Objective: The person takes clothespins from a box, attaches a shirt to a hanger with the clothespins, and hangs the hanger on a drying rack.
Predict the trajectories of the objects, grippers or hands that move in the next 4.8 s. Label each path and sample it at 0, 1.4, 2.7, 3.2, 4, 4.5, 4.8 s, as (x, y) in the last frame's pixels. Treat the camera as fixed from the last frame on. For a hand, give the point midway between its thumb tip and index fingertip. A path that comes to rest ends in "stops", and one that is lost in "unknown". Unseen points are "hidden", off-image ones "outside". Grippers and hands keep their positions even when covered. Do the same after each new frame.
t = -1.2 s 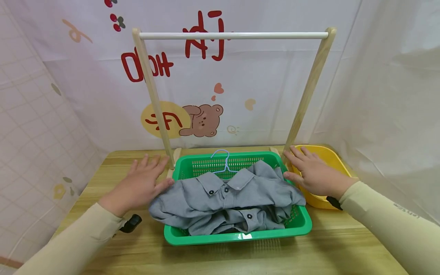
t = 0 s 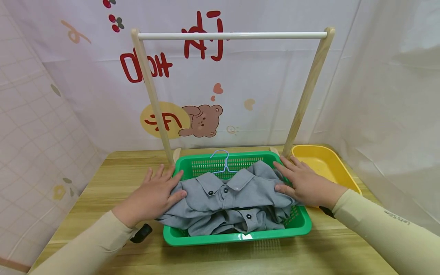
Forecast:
gray collared shirt: (227, 202) (227, 201) (227, 197) (227, 194) (228, 190) stops
light blue hanger: (226, 167) (227, 166) (228, 154) (229, 150) (231, 140) (234, 136) (237, 138)
left hand: (184, 183) (185, 184) (181, 175) (180, 172) (180, 162) (179, 157) (180, 157)
right hand: (276, 177) (276, 186) (276, 175) (278, 169) (282, 161) (284, 157) (285, 154)

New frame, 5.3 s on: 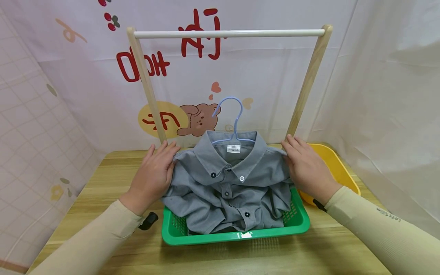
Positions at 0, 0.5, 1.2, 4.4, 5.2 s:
right hand: (285, 151) (288, 147) (317, 141) unknown

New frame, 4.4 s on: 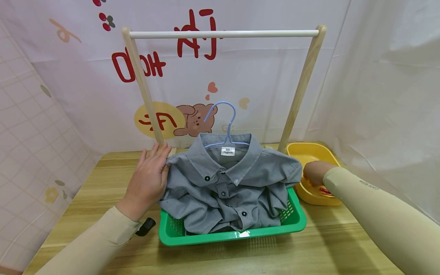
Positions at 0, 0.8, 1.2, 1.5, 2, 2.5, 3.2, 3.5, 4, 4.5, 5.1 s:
yellow clothespin: hidden (304, 166) (301, 153) (297, 145) (287, 132) (271, 138) (237, 150) (223, 156) (196, 158) (186, 159) hidden

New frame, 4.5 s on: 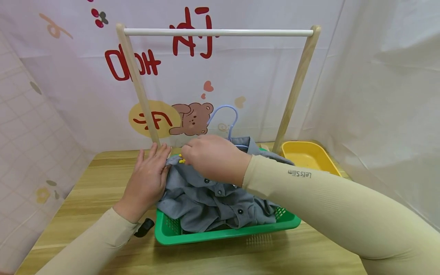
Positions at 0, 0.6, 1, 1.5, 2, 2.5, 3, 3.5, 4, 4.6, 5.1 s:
gray collared shirt: (220, 190) (220, 192) (221, 193) (220, 192) (221, 192) (221, 194) (221, 195) (220, 201) (211, 191) (222, 188) (222, 187)
yellow clothespin: (181, 159) hidden hidden hidden hidden hidden (175, 161) (175, 156) (173, 157) stops
right hand: (189, 162) (181, 160) (175, 159) (177, 158) (176, 155) (174, 159) (172, 157) (186, 177) (208, 182) (244, 172) (264, 161)

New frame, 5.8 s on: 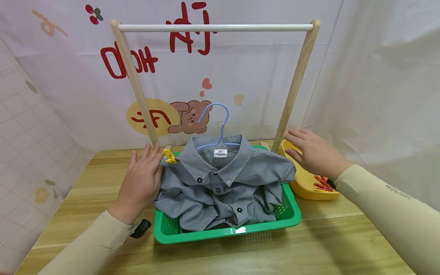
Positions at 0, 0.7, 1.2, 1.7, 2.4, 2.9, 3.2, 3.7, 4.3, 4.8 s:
right hand: (286, 146) (291, 156) (291, 158) (291, 169) (293, 173) unknown

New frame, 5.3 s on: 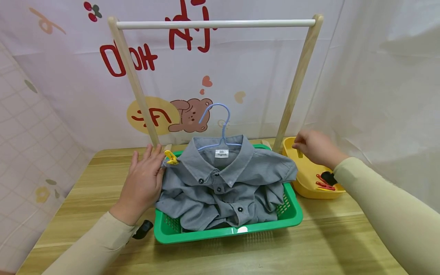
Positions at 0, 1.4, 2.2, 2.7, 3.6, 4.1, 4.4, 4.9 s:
yellow clothespin: (300, 151) (270, 145) (264, 147) (262, 150) stops
right hand: (296, 147) (275, 139) (268, 141) (265, 144) stops

